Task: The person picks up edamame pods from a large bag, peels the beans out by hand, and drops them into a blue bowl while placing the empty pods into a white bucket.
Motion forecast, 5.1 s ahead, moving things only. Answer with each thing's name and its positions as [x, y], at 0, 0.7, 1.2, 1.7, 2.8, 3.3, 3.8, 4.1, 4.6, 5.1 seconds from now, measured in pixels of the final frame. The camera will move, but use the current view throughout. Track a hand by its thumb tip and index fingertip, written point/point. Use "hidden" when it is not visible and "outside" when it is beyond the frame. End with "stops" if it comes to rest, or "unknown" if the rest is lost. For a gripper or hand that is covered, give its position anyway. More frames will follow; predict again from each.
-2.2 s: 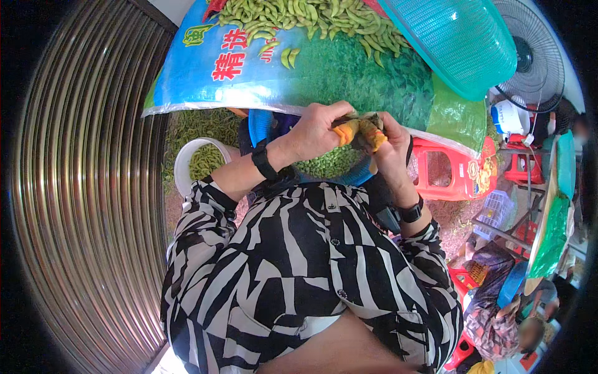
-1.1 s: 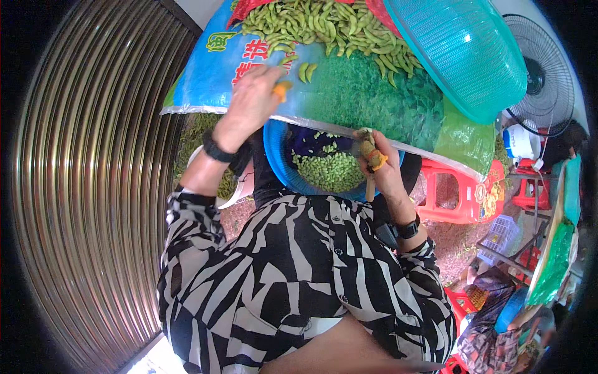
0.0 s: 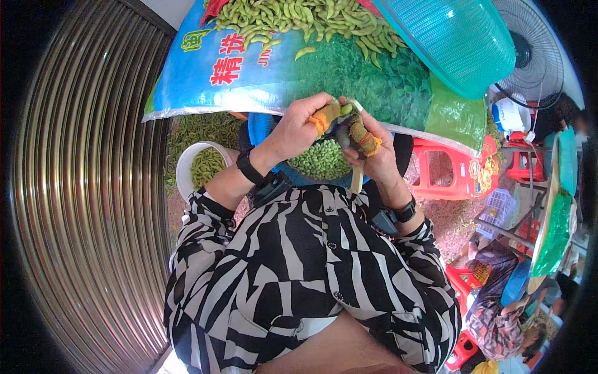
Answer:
small knife with cream handle: [357, 174] [360, 175] [363, 169] [361, 174] [359, 178] [364, 181] [360, 183] [362, 184] [363, 181] [367, 166]
handful of edamame pods: [344, 109] [345, 121] [342, 121] [342, 120] [347, 129] [350, 123] [351, 121] [352, 122] [352, 128] [353, 123]
left hand: [320, 122]/[334, 113] [331, 117]/[343, 113] [329, 125]/[340, 119] [326, 113]/[340, 115] [342, 134]/[348, 124] [339, 129]/[344, 125] [337, 128]/[344, 122] [337, 128]/[343, 122] [336, 124]/[349, 125] [337, 124]/[345, 126]
right hand: [355, 127]/[343, 100] [359, 134]/[346, 112] [354, 131]/[347, 122] [354, 131]/[348, 127] [353, 141]/[345, 131] [355, 144]/[348, 117] [363, 132]/[346, 113] [357, 142]/[349, 112] [359, 144]/[348, 119] [352, 141]/[355, 114]

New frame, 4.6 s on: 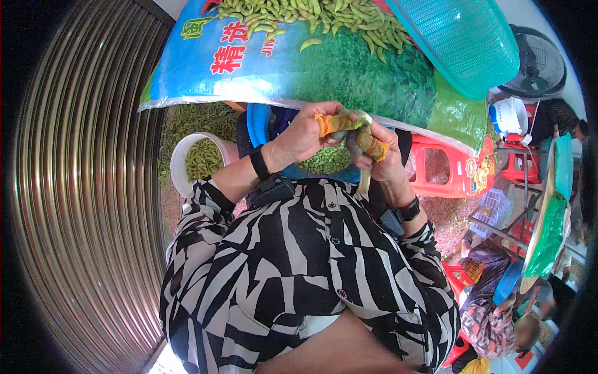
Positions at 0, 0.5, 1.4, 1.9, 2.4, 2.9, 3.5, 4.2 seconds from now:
small knife with cream handle: [364, 176] [369, 161] [366, 168] [367, 177] [371, 185] [368, 184] [365, 187] [362, 172]
handful of edamame pods: hidden hidden [303, 27] [353, 116] [359, 122] [352, 125] [350, 118] [347, 127]
left hand: [340, 117]/[353, 118] [340, 117]/[349, 120] [304, 49]/[307, 40] [343, 121]/[351, 121] [347, 123]/[357, 118] [338, 120]/[349, 125] [344, 125]/[343, 119] [334, 138]/[342, 124]
right hand: [362, 138]/[352, 113] [355, 134]/[358, 107] [361, 128]/[352, 114] [366, 129]/[353, 102] [367, 142]/[359, 113] [374, 124]/[349, 120] [372, 119]/[345, 109] [353, 138]/[348, 123]

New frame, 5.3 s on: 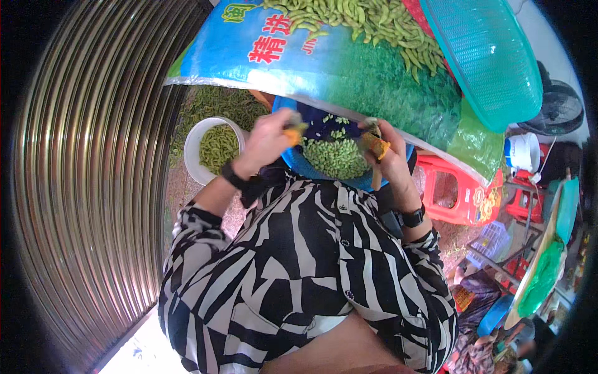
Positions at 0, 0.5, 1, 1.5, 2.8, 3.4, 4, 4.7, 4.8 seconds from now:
small knife with cream handle: [377, 174] [376, 173] [376, 176] [379, 185] [378, 194] [375, 181] [380, 181] stops
handful of edamame pods: hidden [305, 37] [361, 87] [378, 118] [376, 133] [378, 127] [379, 138] stops
left hand: [295, 133]/[296, 124] [297, 51]/[301, 39] [354, 93]/[358, 86] [368, 123]/[375, 121] [367, 136]/[369, 130] [367, 129]/[373, 129] [369, 143]/[368, 135] [362, 135]/[371, 140] [362, 136]/[370, 142]
right hand: [367, 137]/[360, 127] [374, 133]/[363, 122] [381, 131]/[375, 105] [383, 144]/[379, 111] [393, 136]/[373, 124] [384, 136]/[378, 123] [384, 141]/[379, 132] [383, 144]/[378, 139] [382, 144]/[377, 139]

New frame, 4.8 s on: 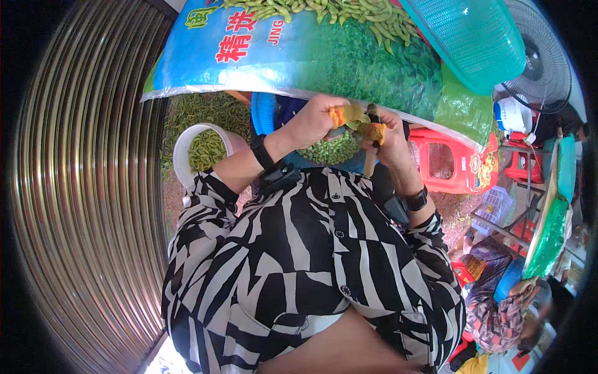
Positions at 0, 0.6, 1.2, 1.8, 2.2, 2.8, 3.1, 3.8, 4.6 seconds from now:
handful of edamame pods: [359, 117] [352, 130] [349, 115] hidden hidden hidden hidden hidden hidden
handful of edamame pods: hidden hidden hidden hidden [289, 3] [361, 98] [356, 102] [356, 108] [359, 111]
left hand: [344, 117]/[353, 122] [338, 136]/[344, 139] [330, 126]/[333, 116] [238, 59]/[246, 45] [280, 20]/[294, 8] [350, 103]/[349, 106] [346, 106]/[350, 105] [345, 106]/[356, 106] [349, 115]/[353, 114]
right hand: [365, 122]/[359, 119] [367, 120]/[358, 120] [352, 127]/[349, 122] [358, 122]/[347, 112] [366, 122]/[354, 108] [377, 115]/[360, 89] [369, 115]/[357, 94] [366, 118]/[361, 104] [368, 121]/[357, 99]

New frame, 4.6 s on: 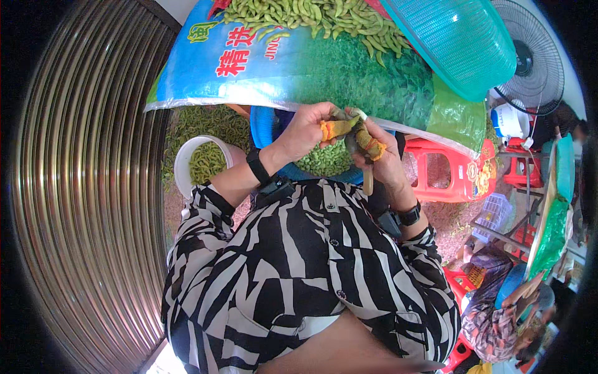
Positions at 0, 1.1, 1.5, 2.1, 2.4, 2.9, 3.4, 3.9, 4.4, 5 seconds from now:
small knife with cream handle: [368, 175] hidden hidden hidden [366, 172] [361, 174] [364, 177] [366, 183] [356, 183] hidden
handful of edamame pods: hidden hidden hidden [271, 34] [277, 31] [356, 111] [355, 114] [356, 119] [348, 119] [341, 114]
left hand: [342, 126]/[346, 126] [334, 119]/[349, 123] [331, 124]/[343, 127] [258, 61]/[262, 50] [277, 44]/[281, 33] [337, 114]/[344, 117] [338, 114]/[347, 114] [339, 119]/[346, 120] [341, 122]/[342, 115] [323, 129]/[335, 124]
right hand: [360, 132]/[350, 111] [358, 142]/[353, 118] [352, 140]/[349, 124] [346, 139]/[342, 125] [354, 137]/[351, 121] [365, 126]/[350, 104] [365, 130]/[352, 107] [373, 122]/[351, 115] [365, 122]/[344, 113] [344, 128]/[350, 112]

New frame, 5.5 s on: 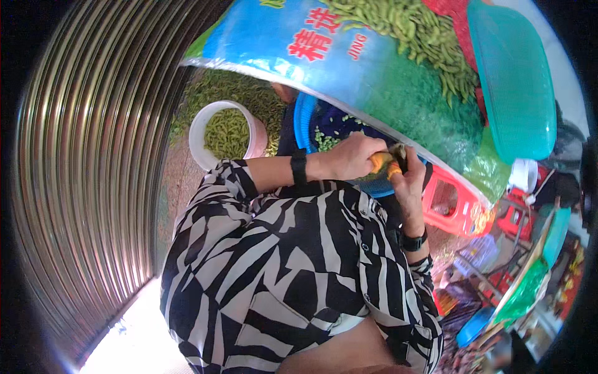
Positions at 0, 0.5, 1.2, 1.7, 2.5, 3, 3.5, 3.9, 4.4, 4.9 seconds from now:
handful of edamame pods: [390, 155] [385, 151] [373, 158] hidden hidden hidden hidden hidden hidden hidden
handful of edamame pods: hidden hidden hidden [331, 30] [423, 134] [426, 143] [423, 147] [420, 149] [420, 143] [414, 138]
left hand: [376, 159]/[379, 155] [374, 160]/[377, 151] [360, 162]/[369, 155] [317, 42]/[326, 33] [406, 133]/[413, 136] [405, 137]/[414, 140] [408, 140]/[414, 143] [409, 137]/[412, 146] [413, 152]/[414, 143] [399, 134]/[409, 140]
right hand: [393, 169]/[397, 152] [387, 166]/[391, 153] [384, 166]/[385, 149] [381, 164]/[378, 148] [423, 156]/[421, 126] [433, 167]/[424, 136] [436, 159]/[422, 140] [432, 157]/[418, 143] [427, 152]/[412, 135] [421, 154]/[412, 136]

